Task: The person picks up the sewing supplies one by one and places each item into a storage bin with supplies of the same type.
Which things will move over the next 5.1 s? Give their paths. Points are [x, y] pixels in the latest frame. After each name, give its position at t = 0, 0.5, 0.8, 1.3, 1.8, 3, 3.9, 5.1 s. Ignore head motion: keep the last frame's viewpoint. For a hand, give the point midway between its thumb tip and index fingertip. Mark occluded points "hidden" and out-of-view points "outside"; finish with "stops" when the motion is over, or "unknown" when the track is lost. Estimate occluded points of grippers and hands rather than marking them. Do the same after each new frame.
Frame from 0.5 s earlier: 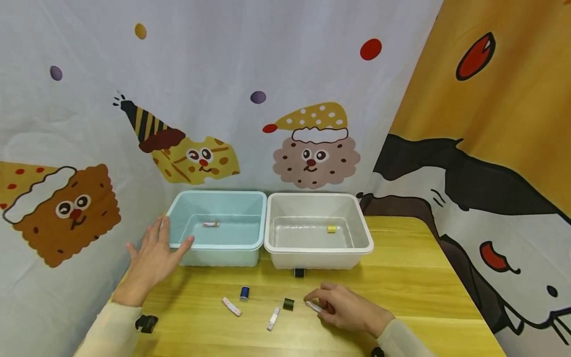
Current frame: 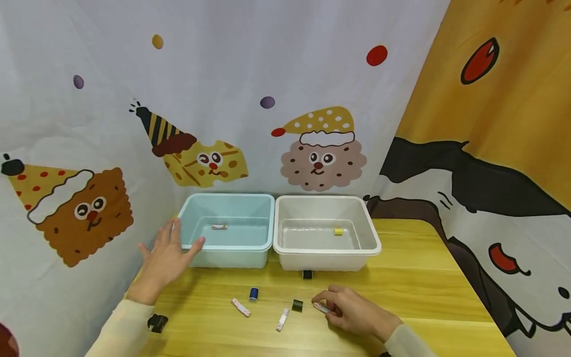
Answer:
pink and white sewing clip: [321, 307] [320, 307] [320, 306] [320, 301] [318, 294] [297, 263] [273, 229] [245, 205]
right hand: [320, 310] [322, 310] [323, 312] [325, 307] [323, 301] [297, 266] [268, 231] [244, 206]

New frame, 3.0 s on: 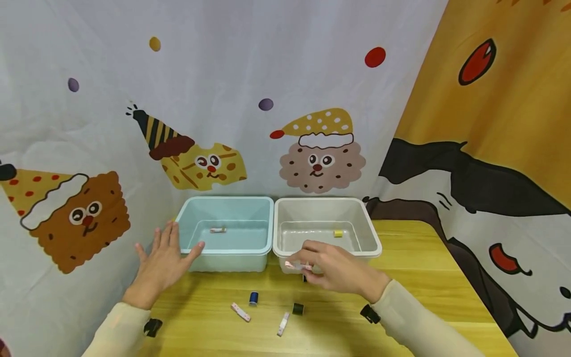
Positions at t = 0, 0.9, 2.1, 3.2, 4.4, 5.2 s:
pink and white sewing clip: [297, 266] [273, 232] [244, 207] [245, 234] stops
right hand: [298, 269] [268, 234] [243, 208] [241, 195] [266, 228] [282, 260]

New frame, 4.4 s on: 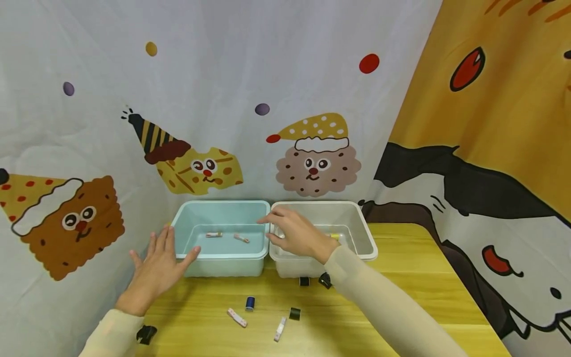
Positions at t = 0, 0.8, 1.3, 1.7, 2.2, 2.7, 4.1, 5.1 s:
dark green thread spool: [294, 313] [294, 313] [294, 313] [294, 313] [294, 313] [296, 312] [295, 305] [298, 285]
right hand: [263, 231] [279, 264] [287, 283] [290, 297] [292, 309] [290, 313] [292, 310] [295, 290]

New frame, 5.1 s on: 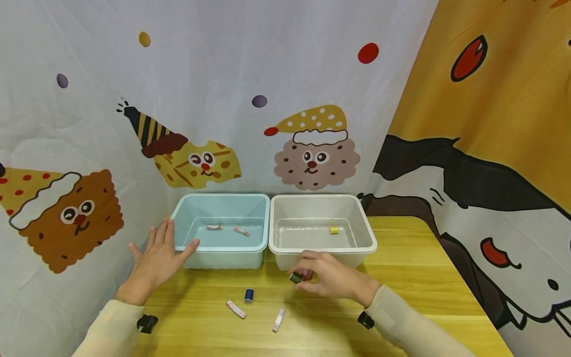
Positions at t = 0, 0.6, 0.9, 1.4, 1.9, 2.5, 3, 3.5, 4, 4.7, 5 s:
dark green thread spool: [295, 278] [303, 248] [306, 237] [309, 221] [311, 213] [317, 208] [319, 206] [309, 234] stops
right hand: [293, 283] [301, 253] [304, 241] [308, 224] [310, 215] [315, 210] [317, 207] [318, 205] [318, 205] [318, 211] [319, 215]

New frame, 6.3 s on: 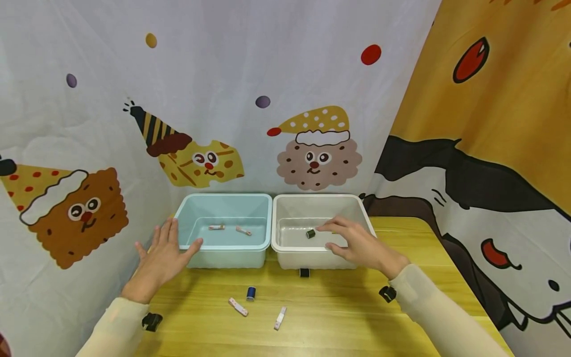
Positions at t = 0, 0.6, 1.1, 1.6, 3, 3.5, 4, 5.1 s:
right hand: [322, 238] [320, 248] [316, 258] [310, 269] [283, 313] [278, 321] [281, 321] [286, 309]

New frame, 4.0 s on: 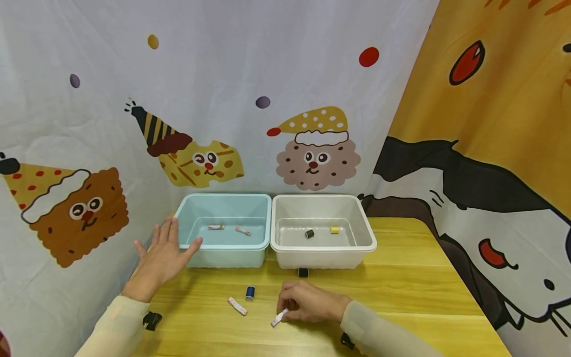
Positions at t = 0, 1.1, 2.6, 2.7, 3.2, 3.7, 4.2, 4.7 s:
white and pink sewing clip: [279, 317] [281, 306] [272, 281] [272, 280] [270, 274] [267, 267] [260, 254] [249, 236]
right hand: [280, 320] [285, 308] [277, 285] [277, 283] [275, 278] [271, 271] [265, 258] [253, 240]

